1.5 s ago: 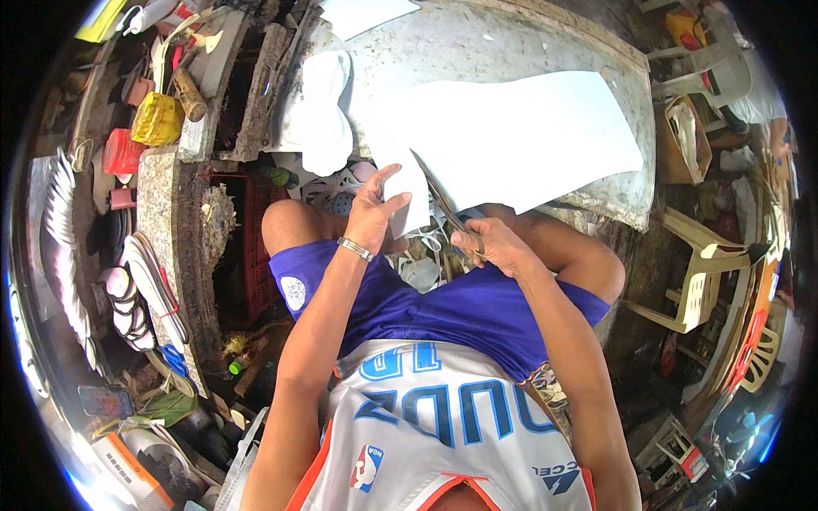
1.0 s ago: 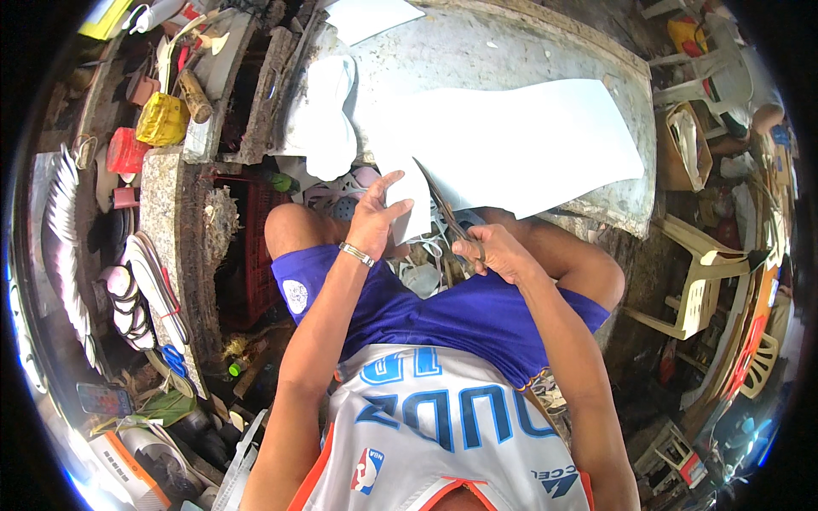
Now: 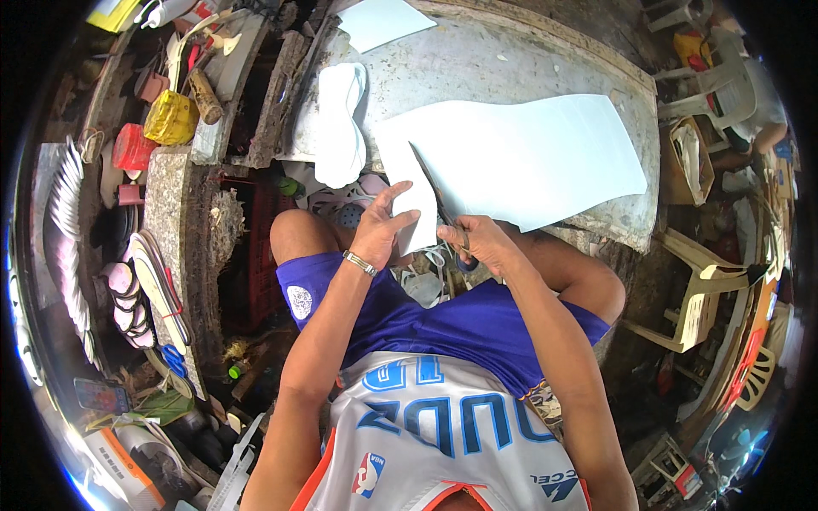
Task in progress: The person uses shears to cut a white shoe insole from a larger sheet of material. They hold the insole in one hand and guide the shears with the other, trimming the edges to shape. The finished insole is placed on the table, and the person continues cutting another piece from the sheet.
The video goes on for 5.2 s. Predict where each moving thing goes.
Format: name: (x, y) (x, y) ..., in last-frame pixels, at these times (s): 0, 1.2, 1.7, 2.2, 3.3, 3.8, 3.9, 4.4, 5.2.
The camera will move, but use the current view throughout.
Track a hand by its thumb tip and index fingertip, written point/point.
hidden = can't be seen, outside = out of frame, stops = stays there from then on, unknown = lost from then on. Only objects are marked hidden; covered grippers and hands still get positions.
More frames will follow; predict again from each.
large metal shears: (446, 215) (440, 205) (435, 194) (430, 185) (430, 185) (425, 182) (420, 178) (424, 177) (444, 246)
white insole piece: (409, 194) (406, 188) (406, 183) (404, 181) (403, 182) (400, 179) (400, 179) (404, 200) (419, 260)
left hand: (419, 215)/(412, 186) (417, 218)/(410, 188) (417, 220)/(410, 189) (416, 220)/(408, 189) (414, 220)/(406, 189) (412, 221)/(406, 191) (411, 221)/(405, 191) (410, 242)/(408, 208) (413, 241)/(410, 214)
right hand: (438, 228)/(448, 241) (429, 222)/(446, 236) (428, 205)/(441, 227) (420, 195)/(433, 216) (419, 198)/(443, 215) (414, 192)/(428, 215) (411, 187)/(420, 211) (416, 203)/(416, 208) (430, 308)/(441, 296)

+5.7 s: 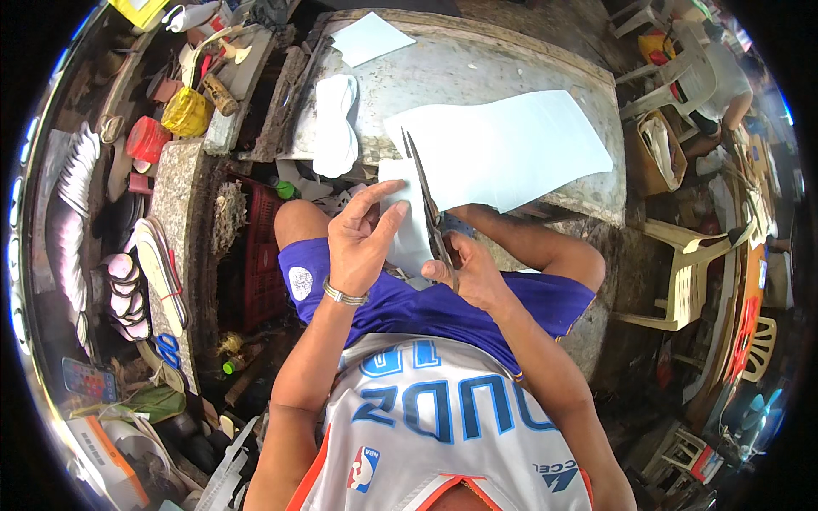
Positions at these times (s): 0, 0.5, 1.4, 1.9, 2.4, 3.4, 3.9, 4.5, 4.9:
large metal shears: (429, 211) (431, 216) (435, 222) (440, 228) (449, 235) (457, 241) (467, 251) (455, 231) (438, 237)
white insole piece: (409, 222) (404, 225) (400, 227) (396, 227) (394, 231) (389, 237) (386, 246) (344, 194) (355, 155)
left hand: (404, 211)/(399, 186) (401, 217)/(397, 192) (395, 221)/(398, 199) (390, 225)/(396, 201) (388, 226)/(401, 208) (381, 232)/(395, 230) (383, 240)/(398, 224) (241, 224)/(301, 161) (278, 198)/(347, 153)
right hand: (420, 269)/(435, 263) (422, 276)/(439, 269) (431, 287)/(449, 275) (443, 292)/(466, 281) (457, 295)/(477, 283) (477, 301)/(500, 290) (491, 304)/(510, 291) (470, 293)/(476, 294) (428, 291)/(444, 298)

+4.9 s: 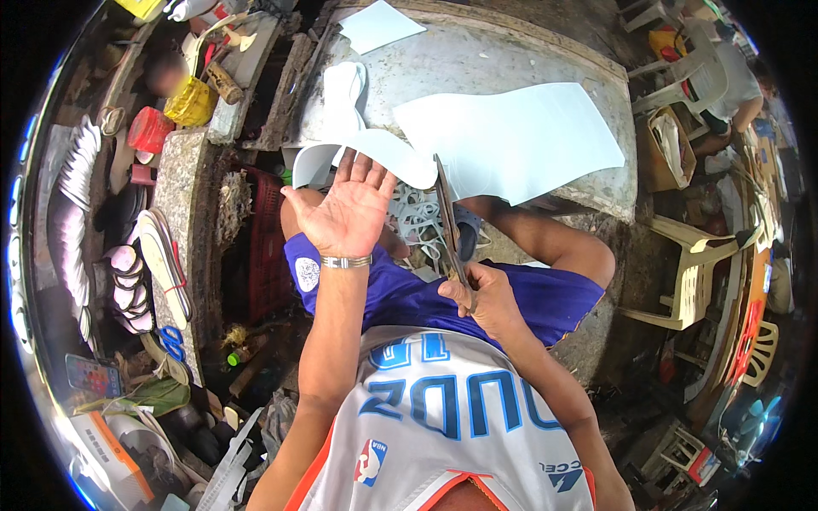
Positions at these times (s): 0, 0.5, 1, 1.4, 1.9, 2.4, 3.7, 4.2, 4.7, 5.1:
white insole piece: (364, 144) (385, 166) (386, 172) (388, 175) (386, 172) (387, 170) (391, 168) (385, 158) (398, 166) (400, 167)
left hand: (285, 188)/(356, 142) (410, 180)/(398, 166) (415, 190)/(401, 173) (415, 193)/(400, 173) (416, 195)/(400, 174) (413, 199)/(400, 174) (411, 211)/(402, 168) (388, 168)/(380, 145) (403, 181)/(398, 158) (407, 182)/(401, 158)
right hand: (439, 285)/(453, 291) (429, 293)/(445, 296) (430, 278)/(446, 281) (427, 277)/(443, 278) (429, 283)/(446, 280) (436, 292)/(457, 287) (441, 305)/(464, 298) (444, 309)/(465, 302) (437, 298)/(455, 294) (437, 299)/(454, 292)

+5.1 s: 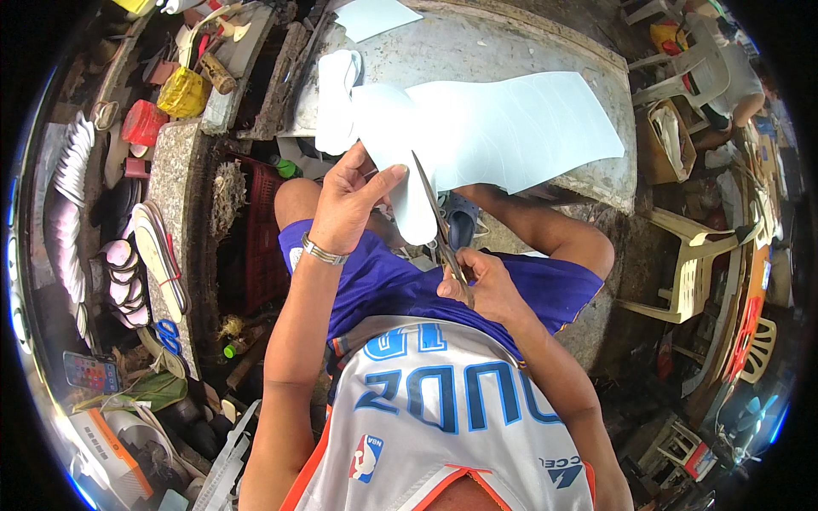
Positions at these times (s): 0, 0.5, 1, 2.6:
white insole piece: (395, 153) (396, 155) (398, 158) (408, 172)
left hand: (402, 169)/(397, 145) (402, 172)/(395, 143) (395, 167)/(390, 146) (409, 185)/(400, 168)
right hand: (433, 289)/(451, 282) (432, 292)/(450, 283) (427, 293)/(445, 288) (431, 285)/(434, 282)

